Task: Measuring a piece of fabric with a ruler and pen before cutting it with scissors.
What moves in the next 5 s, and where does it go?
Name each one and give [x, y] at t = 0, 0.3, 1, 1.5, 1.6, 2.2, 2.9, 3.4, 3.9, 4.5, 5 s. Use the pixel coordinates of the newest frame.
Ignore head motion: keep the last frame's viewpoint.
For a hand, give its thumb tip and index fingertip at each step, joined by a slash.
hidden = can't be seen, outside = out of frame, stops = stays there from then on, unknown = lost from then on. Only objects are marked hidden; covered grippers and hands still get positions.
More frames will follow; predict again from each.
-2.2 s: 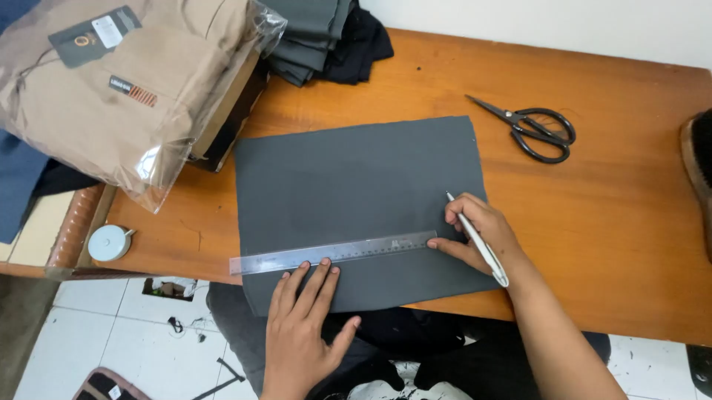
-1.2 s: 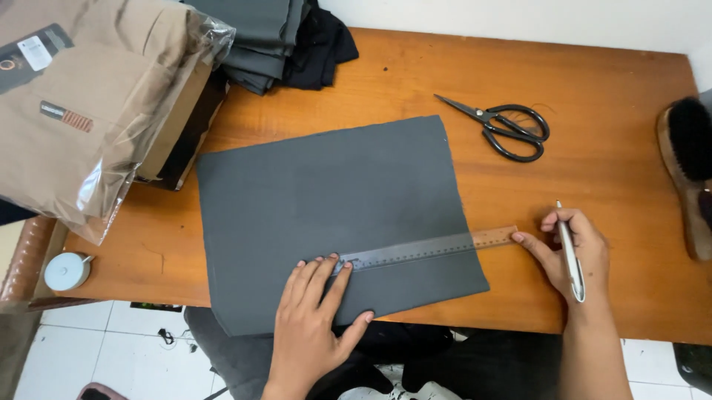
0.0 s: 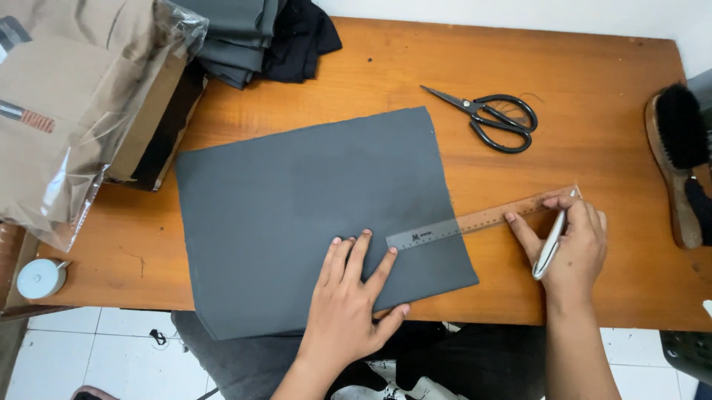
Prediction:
clear plastic ruler: [483, 219] [485, 218] [486, 219] [488, 219] [488, 219] [489, 221] [483, 211] [468, 216] stops
silver pen: [553, 238] [555, 239] [554, 239] [550, 236] [544, 243] [544, 243] [494, 181] [494, 189] stops
left hand: [407, 304]/[394, 249] [408, 299]/[395, 247] [409, 299]/[396, 245] [415, 297]/[397, 245] [421, 300]/[401, 244] [452, 301]/[428, 233] [442, 302]/[430, 228] [415, 256]/[428, 229] [458, 296]/[426, 230] stops
right hand: [508, 215]/[549, 210] [513, 216]/[549, 209] [513, 216]/[550, 209] [512, 215]/[539, 208] [512, 214]/[525, 214] [514, 215]/[526, 217] [445, 214]/[447, 207] [445, 211]/[464, 216] [442, 211]/[464, 217] [441, 208]/[463, 216] [441, 204]/[465, 210]

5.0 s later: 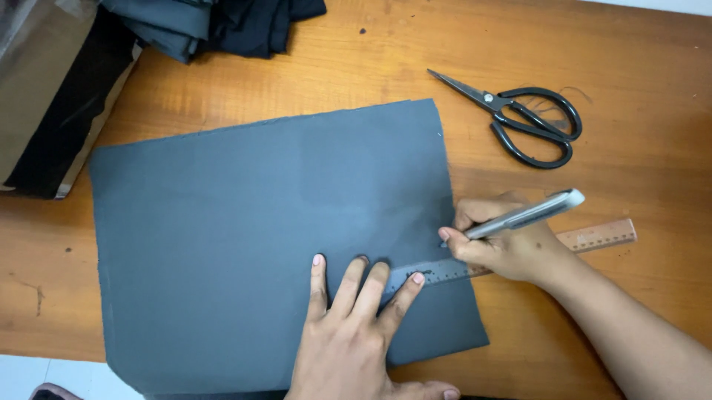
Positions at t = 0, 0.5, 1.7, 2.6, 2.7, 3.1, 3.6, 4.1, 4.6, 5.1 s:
clear plastic ruler: [484, 263] [484, 264] [487, 292] [357, 281] [363, 264] [379, 276] [434, 266] [439, 285] [443, 294] [436, 284]
silver pen: [514, 220] [507, 227] [593, 340] outside outside outside outside outside outside outside
left hand: [458, 394]/[418, 276] [459, 396]/[418, 276] outside/[410, 321] [410, 310]/[402, 233] [406, 305]/[406, 228] [301, 245]/[306, 195] [306, 254]/[291, 179] [413, 288]/[417, 237] [412, 294]/[421, 239] [411, 295]/[422, 238]
right hand: [441, 235]/[474, 247] [440, 243]/[477, 253] [551, 321]/[549, 276] outside/[450, 369] outside/[448, 378] outside/[393, 394] outside outside outside outside

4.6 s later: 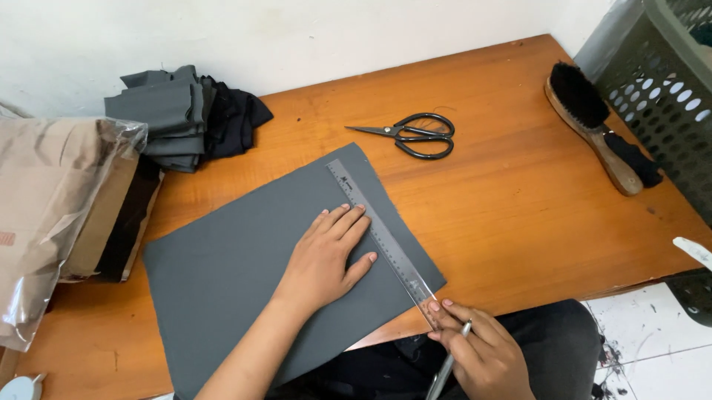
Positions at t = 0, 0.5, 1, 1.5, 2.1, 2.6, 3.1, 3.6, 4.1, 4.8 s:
clear plastic ruler: [387, 242] [384, 240] [385, 240] [383, 239] [383, 236] [383, 235] [383, 232] [378, 230] stops
silver pen: [448, 364] [452, 363] [462, 362] [469, 361] [464, 361] [461, 361] stops
right hand: [430, 329]/[440, 338] [434, 332]/[448, 344] [430, 331]/[461, 347] [433, 335]/[471, 347] [436, 324]/[461, 347] [434, 324]/[454, 337] [436, 325]/[453, 336] stops

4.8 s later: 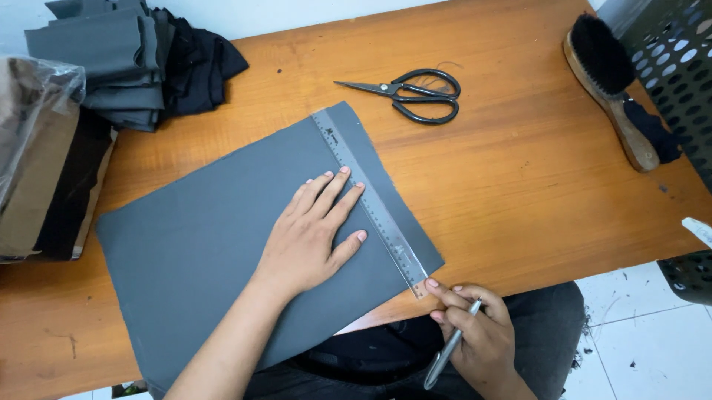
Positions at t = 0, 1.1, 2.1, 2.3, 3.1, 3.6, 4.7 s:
silver pen: [452, 344] [450, 340] [450, 341] [449, 341] [449, 340] [451, 341] [546, 311]
left hand: [363, 235]/[360, 186] [363, 234]/[360, 186] [363, 234]/[358, 187] [364, 234]/[359, 187] [364, 234]/[359, 186] [364, 233]/[359, 186] [406, 255]/[362, 201]
right hand: [435, 309]/[443, 319] [435, 310]/[440, 315] [435, 309]/[439, 314] [435, 308]/[439, 315] [434, 307]/[440, 316] [436, 308]/[443, 316] [510, 282]/[481, 251]

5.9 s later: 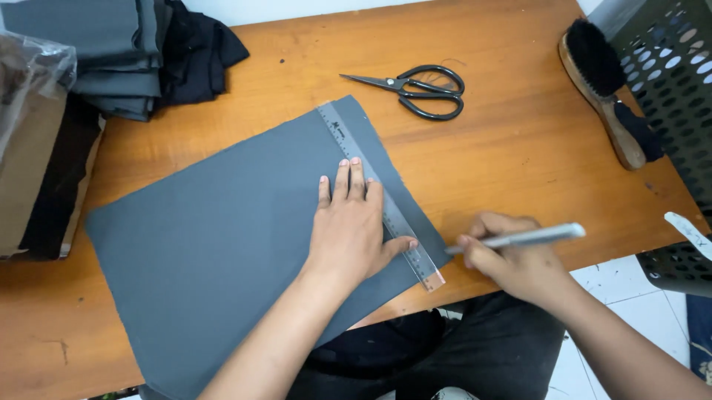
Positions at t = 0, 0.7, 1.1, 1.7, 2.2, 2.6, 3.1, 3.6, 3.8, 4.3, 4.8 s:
silver pen: [518, 239] [425, 158] [347, 66] [367, 80] [401, 134] [475, 233] [482, 235] [425, 155] [372, 97] [405, 94] [495, 137]
right hand: [461, 241]/[469, 254] [390, 188]/[407, 190] [327, 89]/[340, 95] [338, 87]/[349, 99] [367, 144]/[379, 147] [426, 231]/[443, 236] [441, 244]/[457, 254] [394, 187]/[407, 188] [352, 130]/[366, 134] [377, 68]/[376, 68] [508, 119]/[484, 84]

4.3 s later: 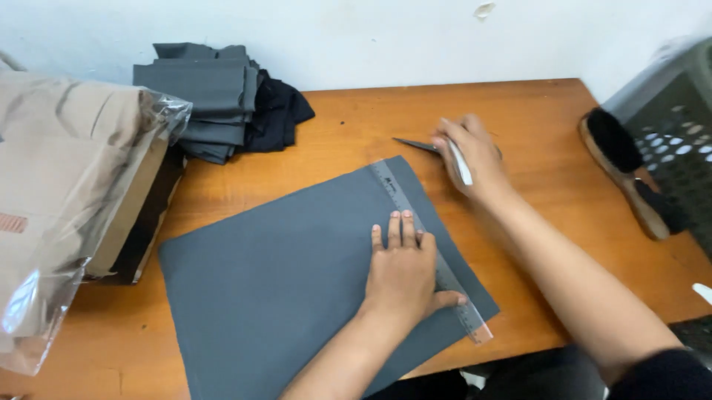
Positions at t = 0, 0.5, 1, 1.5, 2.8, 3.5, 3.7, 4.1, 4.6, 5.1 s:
clear plastic ruler: [429, 247] [432, 249] [425, 257] [468, 216] [497, 205] stops
silver pen: [457, 159] [529, 201] [514, 186] stops
black scissors: [437, 149] [437, 149] [456, 184] [469, 191] [578, 228] outside outside outside outside outside
dark gray fabric piece: [317, 286] [317, 286] [316, 294] [305, 303] [301, 298] [319, 324] [332, 326] stops
left hand: [464, 304]/[421, 233] [470, 300]/[424, 236] [390, 352]/[362, 295] [374, 367]/[350, 307] [389, 365]/[410, 377] [453, 387]/[459, 385] [472, 393]/[479, 395] [471, 390]/[468, 384] [473, 393]/[471, 393] [478, 399]/outside
right hand: [438, 137]/[434, 136] [543, 187]/[521, 156] [462, 208]/[457, 184] [493, 309]/[479, 263] [597, 252]/[565, 183] outside outside outside outside outside

